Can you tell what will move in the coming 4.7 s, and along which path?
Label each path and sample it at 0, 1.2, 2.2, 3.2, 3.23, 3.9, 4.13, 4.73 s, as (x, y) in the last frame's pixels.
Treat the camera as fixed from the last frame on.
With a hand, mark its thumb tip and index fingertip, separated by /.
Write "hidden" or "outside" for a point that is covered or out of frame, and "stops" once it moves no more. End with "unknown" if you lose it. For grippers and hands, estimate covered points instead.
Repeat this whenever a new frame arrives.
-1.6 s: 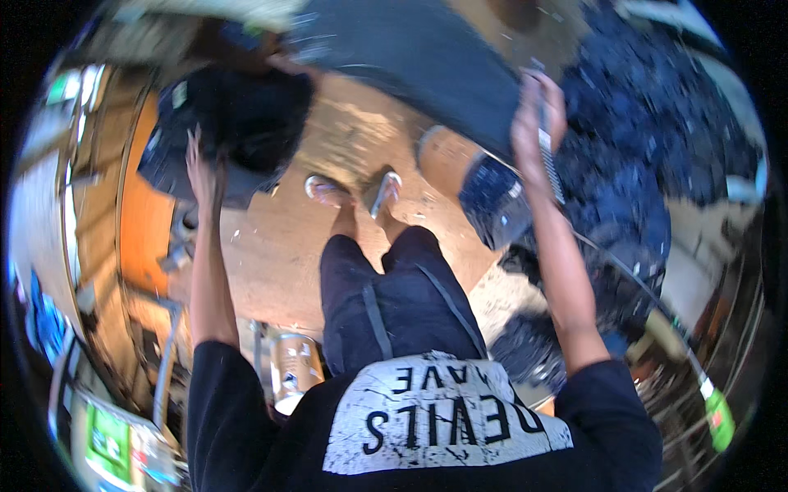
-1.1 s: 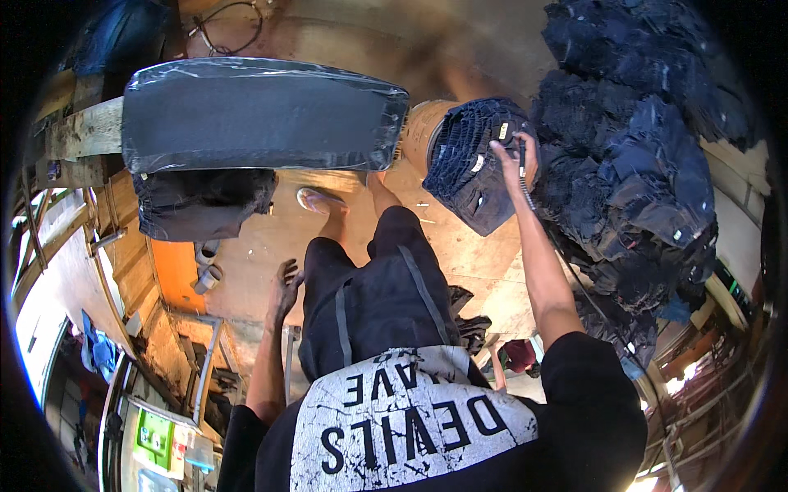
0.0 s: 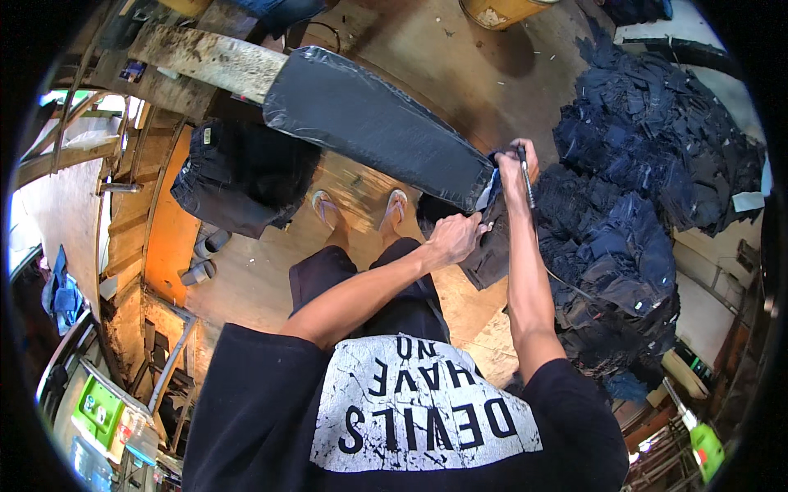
black corded rotary tool: (524, 172) (443, 152) (365, 136) (378, 138) (378, 138) (378, 131) (378, 129) (383, 124)
dark blue denim shorts: (490, 228) (359, 124) (369, 113) stops
left hand: (486, 227)/(472, 226) (339, 120)/(322, 70) (335, 116)/(308, 74) stops
right hand: (502, 154)/(514, 144) (421, 132)/(418, 121) (348, 128)/(348, 109) (360, 129)/(363, 110) (360, 129)/(362, 110) (360, 124)/(362, 104) (361, 122)/(364, 102) (366, 118)/(369, 100)

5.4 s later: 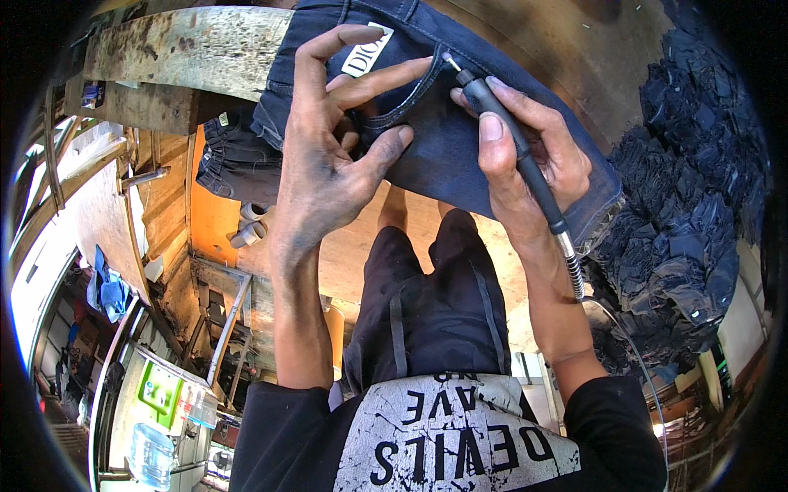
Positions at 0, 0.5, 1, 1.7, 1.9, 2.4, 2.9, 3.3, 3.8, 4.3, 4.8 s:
black corded rotary tool: (512, 140) (510, 147) (504, 159) (578, 191) (591, 170) (600, 165) (601, 168) (607, 179) (569, 264) (569, 258) (569, 253)
dark blue denim shorts: (449, 105) (441, 107) (442, 110) (400, 98) (414, 121) (405, 119) (418, 141) (425, 153) (421, 160) stops
left hand: (407, 133)/(369, 39) (410, 133)/(366, 40) (406, 133)/(364, 41) outside outside (532, 174)/(447, 137) (490, 205)/(468, 171) (499, 218)/(486, 199) (497, 217)/(489, 214) (495, 217)/(489, 214) (491, 216)/(485, 210)
right hand: (476, 119)/(489, 90) (474, 125)/(486, 93) (472, 133)/(475, 105) (537, 159)/(561, 136) (556, 143)/(576, 120) (560, 140)/(582, 117) (560, 143)/(581, 120) (566, 152)/(584, 127) (555, 245)/(555, 230) unknown

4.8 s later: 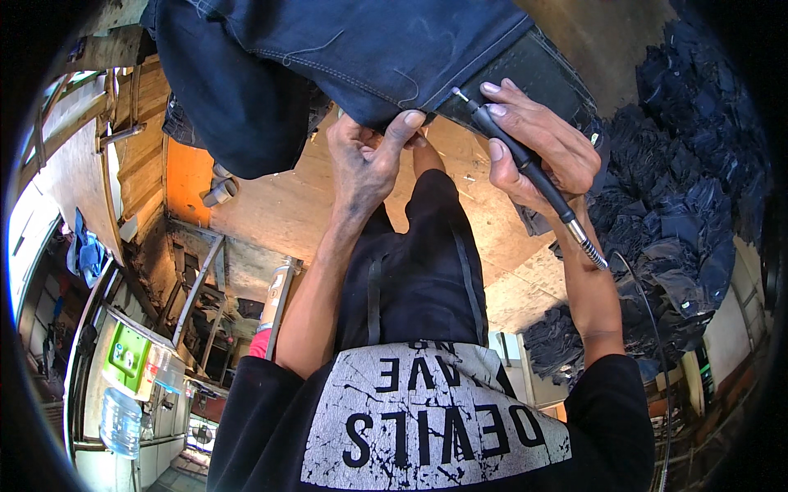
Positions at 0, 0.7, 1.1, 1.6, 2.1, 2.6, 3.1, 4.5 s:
black corded rotary tool: (520, 153) (524, 154) (522, 153) (548, 142) (527, 169) (535, 161) (545, 148) (561, 128)
dark blue denim shorts: (332, 55) (332, 51) (333, 51) (336, 38) (344, 45) (345, 47) (344, 43) (342, 38)
left hand: (416, 112)/(413, 111) (417, 111)/(417, 111) (417, 112)/(416, 110) (409, 106)/(407, 108) (413, 113)/(405, 112) (414, 114)/(406, 111) (411, 108)/(404, 106) (425, 104)/(407, 93)
right hand: (494, 136)/(493, 110) (497, 136)/(495, 109) (496, 137)/(495, 109) (532, 123)/(530, 95) (506, 153)/(498, 129) (513, 146)/(508, 120) (526, 133)/(524, 106) (542, 109)/(547, 82)

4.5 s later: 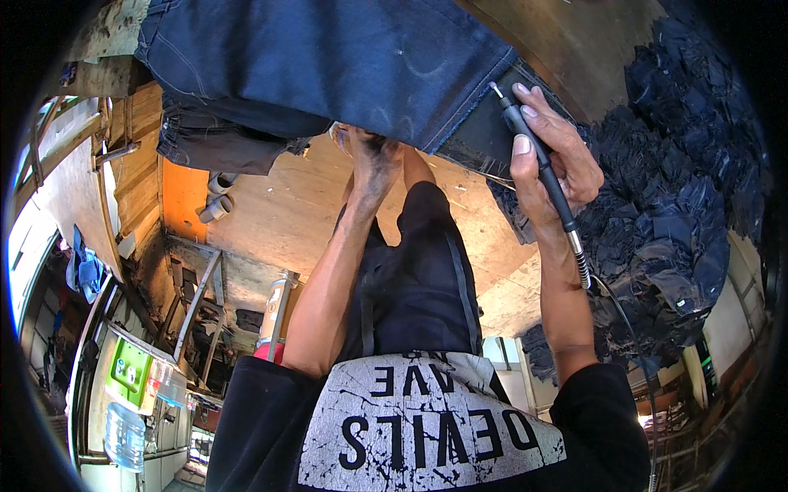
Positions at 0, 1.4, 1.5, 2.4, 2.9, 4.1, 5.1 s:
black corded rotary tool: (538, 154) (566, 141) (530, 99) (595, 154) (668, 139) (284, 104) (271, 93)
dark blue denim shorts: (326, 64) (260, 29) (262, 32) (361, 58) (436, 62) (264, 15) (264, 11)
left hand: (409, 128)/(392, 116) (255, 160)/(226, 138) (200, 117)/(160, 106) (207, 80)/(180, 68) outside (252, 89)/(190, 59) (256, 88)/(196, 62)
right hand: (520, 136)/(524, 108) (537, 78)/(544, 56) (482, 53)/(507, 30) (574, 113)/(586, 103) (638, 97)/(659, 88) (266, 94)/(246, 75) (251, 89)/(244, 61)

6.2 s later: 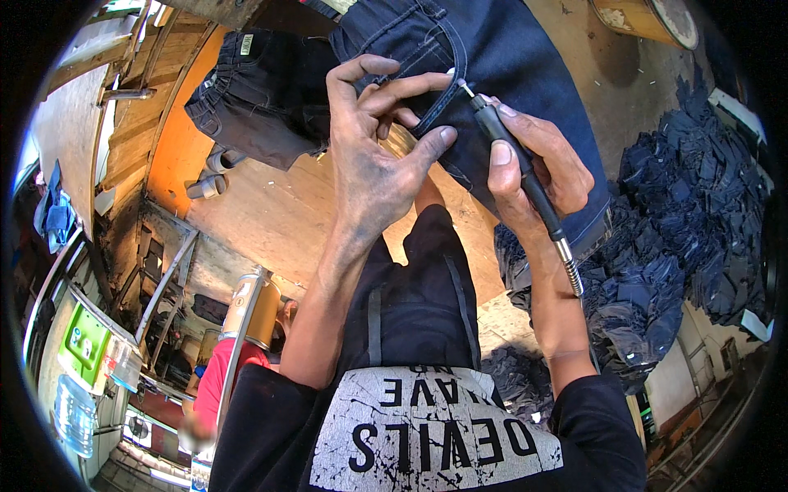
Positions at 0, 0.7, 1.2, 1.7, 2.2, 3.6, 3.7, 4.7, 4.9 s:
black corded rotary tool: (520, 160) (520, 146) (585, 242) (584, 218) (596, 216) (561, 261) (561, 261) (555, 255) (574, 244)
dark blue denim shorts: (499, 68) (497, 67) (489, 72) (464, 63) (474, 94) (496, 162) (497, 162) (491, 143) (477, 125)
left hand: (452, 136)/(393, 71) (454, 140)/(439, 80) (431, 47)/outside (540, 163)/(433, 121) (541, 174)/(452, 120) (516, 221)/(479, 163) (517, 221)/(479, 163) (509, 208)/(478, 166) (485, 193)/(471, 189)
right hand: (496, 143)/(502, 111) (494, 125)/(507, 99) (567, 199)/(570, 170) (571, 194)/(570, 172) (593, 204)/(602, 175) (553, 247)/(556, 230) (554, 247)/(557, 229) (547, 243)/(547, 227) (567, 231)/(572, 213)

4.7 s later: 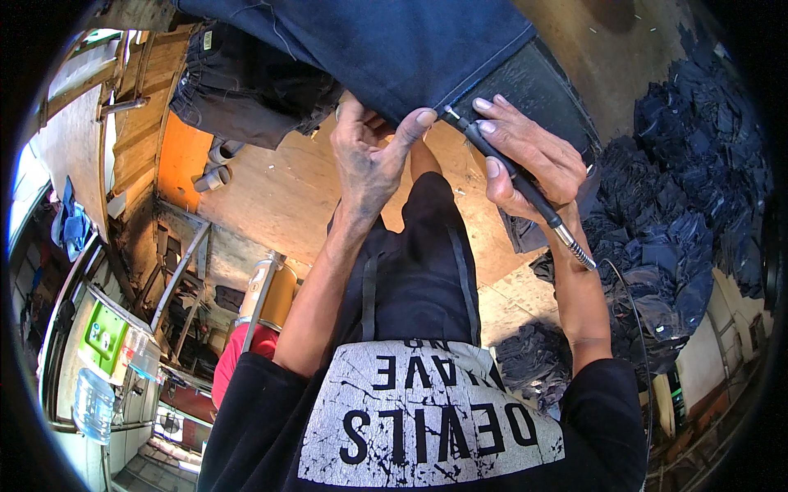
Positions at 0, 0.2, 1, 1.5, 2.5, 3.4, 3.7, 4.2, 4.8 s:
black corded rotary tool: (508, 166) (533, 147) (517, 160) (528, 153) (544, 135) (547, 135) (536, 147) (517, 164) (607, 115)
dark blue denim shorts: (388, 47) (388, 41) (386, 44) (388, 44) (380, 41) (379, 48) (387, 49) (387, 48) outside
left hand: (427, 111)/(389, 78) (414, 110)/(402, 112) (410, 97)/(405, 86) (415, 95)/(405, 82) (406, 97)/(402, 102) (398, 107)/(385, 87) (402, 106)/(383, 82) (413, 94)/(407, 80) outside
right hand: (495, 152)/(487, 128) (519, 133)/(517, 105) (504, 149)/(492, 120) (513, 137)/(505, 112) (531, 122)/(530, 91) (536, 122)/(534, 91) (526, 131)/(518, 101) (505, 152)/(493, 124) (588, 62)/(596, 55)

